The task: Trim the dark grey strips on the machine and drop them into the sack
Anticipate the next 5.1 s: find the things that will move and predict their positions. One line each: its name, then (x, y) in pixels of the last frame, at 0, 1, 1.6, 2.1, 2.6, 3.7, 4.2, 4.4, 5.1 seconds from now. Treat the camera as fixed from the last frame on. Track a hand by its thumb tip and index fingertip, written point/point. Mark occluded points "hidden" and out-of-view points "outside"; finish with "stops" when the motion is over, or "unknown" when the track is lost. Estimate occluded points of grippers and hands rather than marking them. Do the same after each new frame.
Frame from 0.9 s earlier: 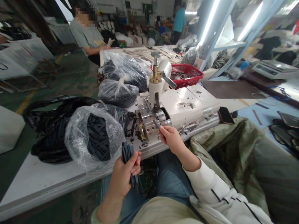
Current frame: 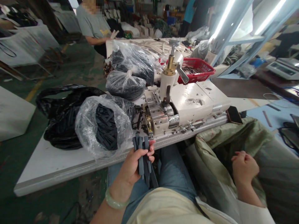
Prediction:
bundle of dark grey strips: (143, 157) (141, 160) (142, 162) (133, 157) (135, 156) (146, 162) (144, 159) (147, 163) (139, 157)
dark grey strip: hidden (160, 147) (157, 157) (168, 118) (183, 117) hidden hidden hidden hidden
dark grey strip: hidden hidden hidden hidden hidden (156, 155) (163, 151) (163, 151) (168, 118)
left hand: (150, 151)/(153, 143) (154, 154)/(152, 152) (154, 155)/(152, 156) (144, 149)/(144, 151) (146, 149)/(147, 148) (155, 149)/(155, 146) (156, 152)/(155, 159) (160, 155)/(159, 159) (150, 147)/(151, 149)
right hand: (242, 153)/(233, 155) (177, 138)/(171, 142) (159, 155)/(163, 161) (168, 117)/(167, 123) (184, 115)/(181, 121) (157, 163)/(152, 167) (164, 144)/(161, 145) (164, 142)/(161, 145) (166, 115)/(166, 121)

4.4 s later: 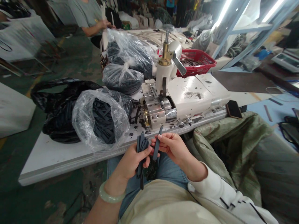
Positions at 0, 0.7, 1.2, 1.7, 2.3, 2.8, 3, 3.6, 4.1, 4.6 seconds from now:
bundle of dark grey strips: (142, 156) (134, 150) (134, 150) (144, 153) (141, 154) (135, 159) (135, 157) (138, 157) (138, 155) (138, 149)
dark grey strip: (157, 144) (164, 111) (174, 114) hidden hidden hidden hidden hidden hidden hidden
dark grey strip: hidden hidden hidden hidden (149, 149) (159, 150) (158, 144) (162, 143) (160, 145) (161, 124)
left hand: (154, 147)/(154, 152) (145, 141)/(147, 142) (144, 141)/(146, 144) (152, 146)/(156, 140) (150, 144)/(150, 136) (152, 154)/(148, 157) (153, 153)/(147, 157) (152, 149)/(152, 155) (153, 154)/(149, 153) (150, 147)/(151, 151)
right hand: (159, 135)/(156, 139) (162, 108)/(162, 115) (175, 106)/(172, 112) (200, 141)/(200, 134) (158, 157)/(151, 157) (167, 145)/(167, 146) (163, 149)/(157, 136) (163, 145)/(158, 147) (161, 148)/(155, 143) (161, 123)/(159, 132)

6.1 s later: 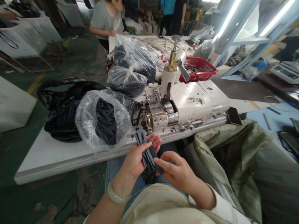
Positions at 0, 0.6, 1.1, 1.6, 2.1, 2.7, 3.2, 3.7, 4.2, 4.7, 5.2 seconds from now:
bundle of dark grey strips: (145, 153) (137, 150) (137, 148) (131, 147) (132, 148) (147, 153) (138, 153) (140, 148) (136, 147) (134, 146) (145, 153)
dark grey strip: (155, 159) (158, 150) (151, 145) (166, 114) (174, 113) hidden hidden hidden hidden hidden hidden
dark grey strip: hidden hidden hidden hidden hidden hidden (151, 145) (153, 147) (166, 115) (175, 112) hidden
left hand: (153, 143)/(154, 135) (149, 143)/(149, 140) (149, 142)/(148, 138) (142, 139)/(141, 137) (144, 140)/(143, 138) (153, 140)/(156, 140) (145, 140)/(148, 140) (151, 142)/(153, 144) (146, 139)/(148, 140) (145, 139)/(146, 141) (143, 136)/(155, 139)
right hand: (160, 173)/(154, 160) (163, 155)/(158, 150) (155, 148)/(153, 155) (168, 113)/(168, 122) (175, 109)/(173, 117) (201, 148)/(198, 149) (159, 153)/(155, 148) (156, 150)/(152, 152) (168, 114)/(166, 122) (179, 112)/(175, 118) unknown

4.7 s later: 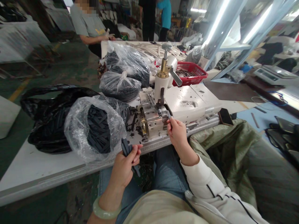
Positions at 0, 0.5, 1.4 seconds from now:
bundle of dark grey strips: (129, 154) (140, 160) (141, 162)
left hand: (140, 146)/(142, 147) (138, 142)/(151, 144) (152, 155)/(150, 157)

